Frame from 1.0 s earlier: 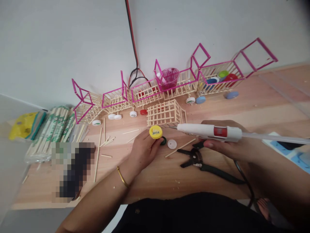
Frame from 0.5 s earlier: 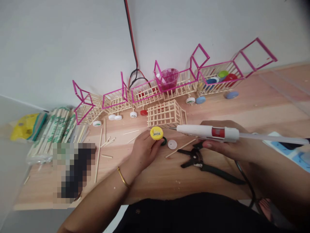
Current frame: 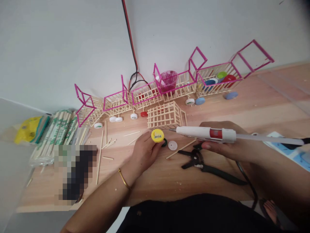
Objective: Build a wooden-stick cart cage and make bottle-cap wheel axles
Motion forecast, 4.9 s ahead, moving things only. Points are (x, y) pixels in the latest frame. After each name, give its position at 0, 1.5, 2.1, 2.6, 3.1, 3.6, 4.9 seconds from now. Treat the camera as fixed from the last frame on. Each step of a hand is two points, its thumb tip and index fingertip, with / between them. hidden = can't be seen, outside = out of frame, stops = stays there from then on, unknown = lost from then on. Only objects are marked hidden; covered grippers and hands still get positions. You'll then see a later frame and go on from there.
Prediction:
white hot glue gun with red trigger: (211, 133) (202, 127) (202, 127) (199, 120) stops
right hand: (199, 145)/(207, 144) (205, 133)/(205, 126) (207, 134)/(207, 121) (205, 126)/(206, 116) (205, 125)/(205, 119) (205, 126)/(204, 121) (199, 132)/(196, 132)

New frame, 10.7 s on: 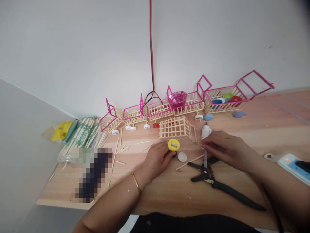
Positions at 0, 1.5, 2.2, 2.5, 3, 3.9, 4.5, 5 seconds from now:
stick axle with yellow and green bottle-cap wheels: (174, 148) (164, 143) (164, 149) (164, 150) (167, 151) (167, 153) (183, 166) (198, 145)
left hand: (175, 152)/(174, 153) (172, 149)/(173, 150) (175, 156)/(176, 152) (176, 156)/(178, 152) (178, 157)/(179, 151) (177, 157)/(179, 157) (183, 167)/(180, 164) (184, 163)/(178, 152)
right hand: (205, 146)/(205, 147) (207, 146)/(205, 147) (198, 161)/(193, 152) (189, 166)/(182, 148) (186, 163)/(183, 152) (189, 160)/(188, 151) (185, 169)/(182, 166) (200, 146)/(201, 147)

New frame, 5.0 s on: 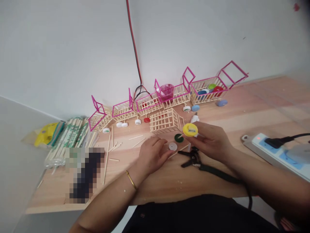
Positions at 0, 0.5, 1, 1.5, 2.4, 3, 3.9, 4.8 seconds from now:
left hand: (174, 152)/(168, 143) (169, 147)/(168, 148) (169, 148)/(168, 150) (167, 146)/(169, 146) (169, 148)/(167, 149) stops

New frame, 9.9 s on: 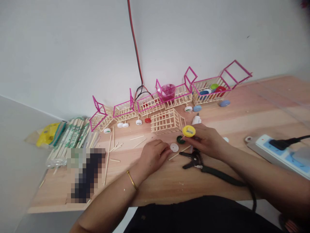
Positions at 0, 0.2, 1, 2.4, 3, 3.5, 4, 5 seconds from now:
stick axle with yellow and green bottle-cap wheels: (185, 135) (187, 134) (192, 138) (188, 141) (193, 136) (192, 137) (185, 147) (172, 146)
left hand: (171, 150)/(170, 150) (171, 150)/(171, 149) (178, 158)/(173, 144) (177, 156)/(175, 147) (169, 149)/(172, 149) (175, 154)/(170, 149) (173, 153)/(174, 152) (175, 158)/(169, 150)
right hand: (185, 137)/(188, 140) (186, 136)/(187, 138) (187, 143)/(184, 142) (184, 147)/(182, 148) (187, 141)/(186, 142) (186, 141)/(186, 143) (183, 152)/(187, 155) (179, 151)/(179, 154)

